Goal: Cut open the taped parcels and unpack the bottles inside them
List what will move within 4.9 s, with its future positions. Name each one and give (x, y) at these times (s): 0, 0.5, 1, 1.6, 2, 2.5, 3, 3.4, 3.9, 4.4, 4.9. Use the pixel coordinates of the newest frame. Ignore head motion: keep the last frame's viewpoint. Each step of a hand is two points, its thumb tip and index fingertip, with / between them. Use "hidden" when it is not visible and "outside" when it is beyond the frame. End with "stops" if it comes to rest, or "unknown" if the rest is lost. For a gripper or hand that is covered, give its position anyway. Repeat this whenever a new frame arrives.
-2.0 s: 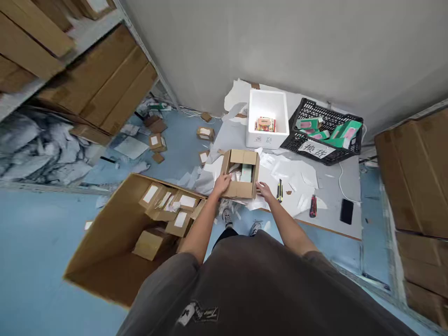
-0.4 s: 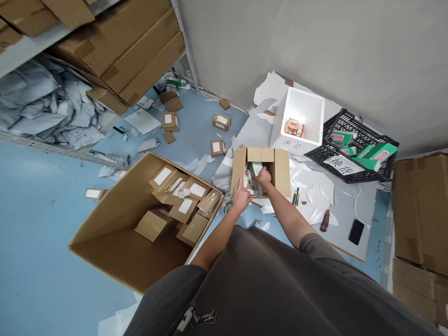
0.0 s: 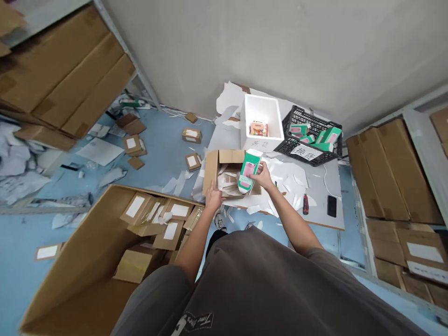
green and white product carton: (249, 172) (282, 174) (276, 182) (274, 183) (276, 184) (277, 183) (277, 185) stops
mint green bottle: hidden hidden hidden hidden hidden (271, 183) (273, 185) (272, 184) (276, 187) (276, 186) (287, 182)
left hand: (226, 199)/(223, 196) (224, 199)/(225, 189) (271, 187)/(274, 175) (273, 174)/(275, 166) (275, 184)/(276, 183) (271, 187)/(279, 178) (274, 193)/(275, 179) (272, 192)/(276, 180) (274, 195)/(278, 183) (273, 196)/(273, 184) (276, 195)/(273, 179)
right hand: (247, 175)/(256, 164) (277, 180)/(285, 170) unknown

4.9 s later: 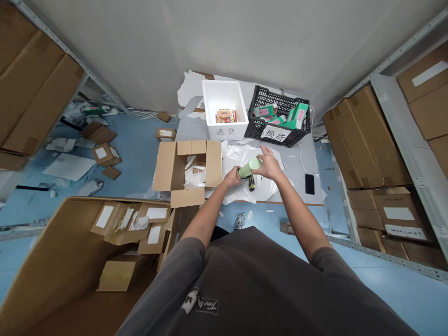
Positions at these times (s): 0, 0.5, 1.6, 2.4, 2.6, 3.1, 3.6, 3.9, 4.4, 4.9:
mint green bottle: (250, 167) (259, 152) (268, 153) (267, 155) (268, 155) (269, 157) (270, 157) (275, 158) (268, 157) (269, 162)
left hand: (246, 183)/(241, 167) (247, 166)/(245, 152) (270, 154)/(268, 131) (274, 160)/(271, 134) (277, 160)/(269, 131) (277, 162)/(271, 134) (281, 161)/(273, 133) (283, 160)/(276, 129) (279, 159)/(270, 130) (276, 168)/(270, 136)
right hand: (251, 172)/(254, 162) (269, 153)/(272, 144) (271, 169)/(263, 144) (269, 176)/(263, 143) (264, 177)/(270, 137) (270, 181)/(272, 139) (269, 182)/(271, 139) (272, 182)/(270, 139) (270, 179)/(274, 134) (272, 181)/(270, 140)

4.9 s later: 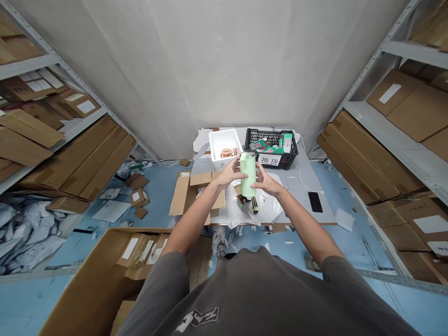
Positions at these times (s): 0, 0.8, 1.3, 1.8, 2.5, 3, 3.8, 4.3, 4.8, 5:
mint green bottle: (248, 175) (249, 174) (249, 175) (251, 176) (246, 182) (241, 185) (242, 190) (240, 196) hidden hidden
left hand: (250, 177)/(247, 157) (250, 183)/(248, 165) (252, 184)/(246, 163) (251, 182)/(246, 162) (248, 174)/(249, 161) (241, 181)/(239, 171) (243, 193)/(244, 183) (242, 201)/(240, 189) (238, 200)/(235, 193) (238, 199)/(236, 195)
right hand: (250, 188)/(249, 160) (248, 192)/(249, 164) (248, 192)/(248, 166) (249, 192)/(247, 166) (248, 196)/(246, 175) (247, 202)/(246, 188) (249, 193)/(250, 195) (247, 195)/(249, 197) (244, 197)/(245, 198) (241, 202)/(241, 199)

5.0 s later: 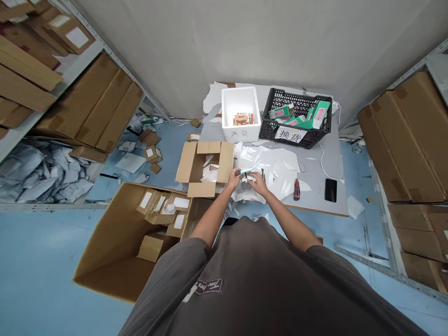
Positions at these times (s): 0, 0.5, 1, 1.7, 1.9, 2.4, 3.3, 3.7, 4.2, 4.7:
open brown cardboard box: (206, 167) (206, 167) (206, 167) (206, 167) (206, 167) (206, 167) (206, 167) (210, 168) (216, 161) (295, 168)
green and white product carton: (244, 177) (247, 178) (248, 178) (273, 142) (287, 107) (275, 104) (279, 112) stops
left hand: (245, 176)/(243, 171) (248, 185)/(246, 173) (247, 185)/(247, 170) (264, 148)/(270, 128) (280, 114)/(287, 90) (277, 102)/(279, 76) (219, 145)/(221, 130) (201, 189)/(205, 185) (206, 182)/(209, 182) (270, 190)/(271, 193)
right hand: (247, 180)/(248, 177) (251, 187)/(252, 171) (246, 185)/(248, 176) (266, 149)/(271, 136) (279, 117)/(285, 103) (275, 109)/(278, 92) (228, 145)/(229, 124) (221, 188)/(218, 177) (228, 184)/(225, 173) (289, 204)/(296, 189)

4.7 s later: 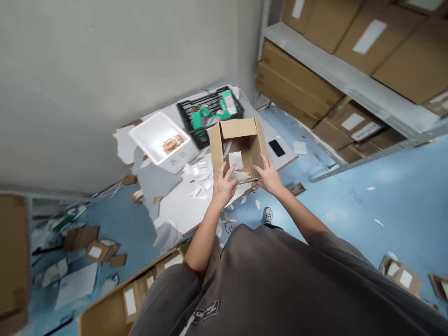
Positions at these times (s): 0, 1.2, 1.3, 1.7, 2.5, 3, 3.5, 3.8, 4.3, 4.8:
open brown cardboard box: (239, 153) (306, 216) stops
left hand: (235, 183)/(237, 185) (302, 157)/(309, 138) (290, 154)/(296, 135) (260, 147)/(258, 130) (277, 148)/(271, 142) (276, 152)/(271, 145) (273, 154)/(271, 146) (272, 153)/(269, 145) (263, 142)/(255, 131) (210, 182)/(194, 170)
right hand: (257, 181)/(251, 167) (321, 160)/(330, 143) (310, 156)/(317, 137) (281, 148)/(283, 129) (274, 150)/(276, 144) (274, 149)/(276, 143) (280, 146)/(282, 142) (280, 137)/(281, 133) (280, 126)/(280, 117) (227, 154)/(219, 142)

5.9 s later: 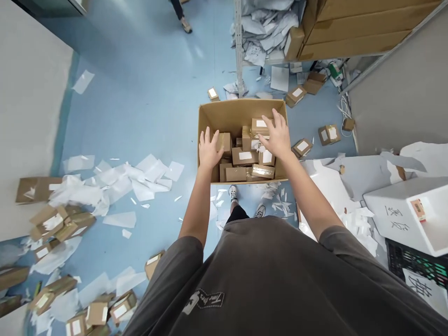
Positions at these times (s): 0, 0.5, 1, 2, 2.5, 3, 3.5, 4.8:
taped brown parcel with white label: (224, 143) (224, 143) (222, 142) (221, 148) (222, 148) (223, 151) (229, 148) (243, 124)
left hand: (226, 147)/(218, 129) (223, 142)/(220, 133) (228, 143)/(225, 131) (224, 159)/(226, 155) (221, 154)/(218, 150) (223, 161)/(217, 151) (230, 162)/(224, 150) (232, 151)/(242, 140)
right hand: (257, 135)/(261, 117) (236, 132)/(237, 119) (231, 139)/(231, 127) (226, 155)/(224, 144) (225, 156)/(228, 146) (226, 162)/(229, 150) unknown

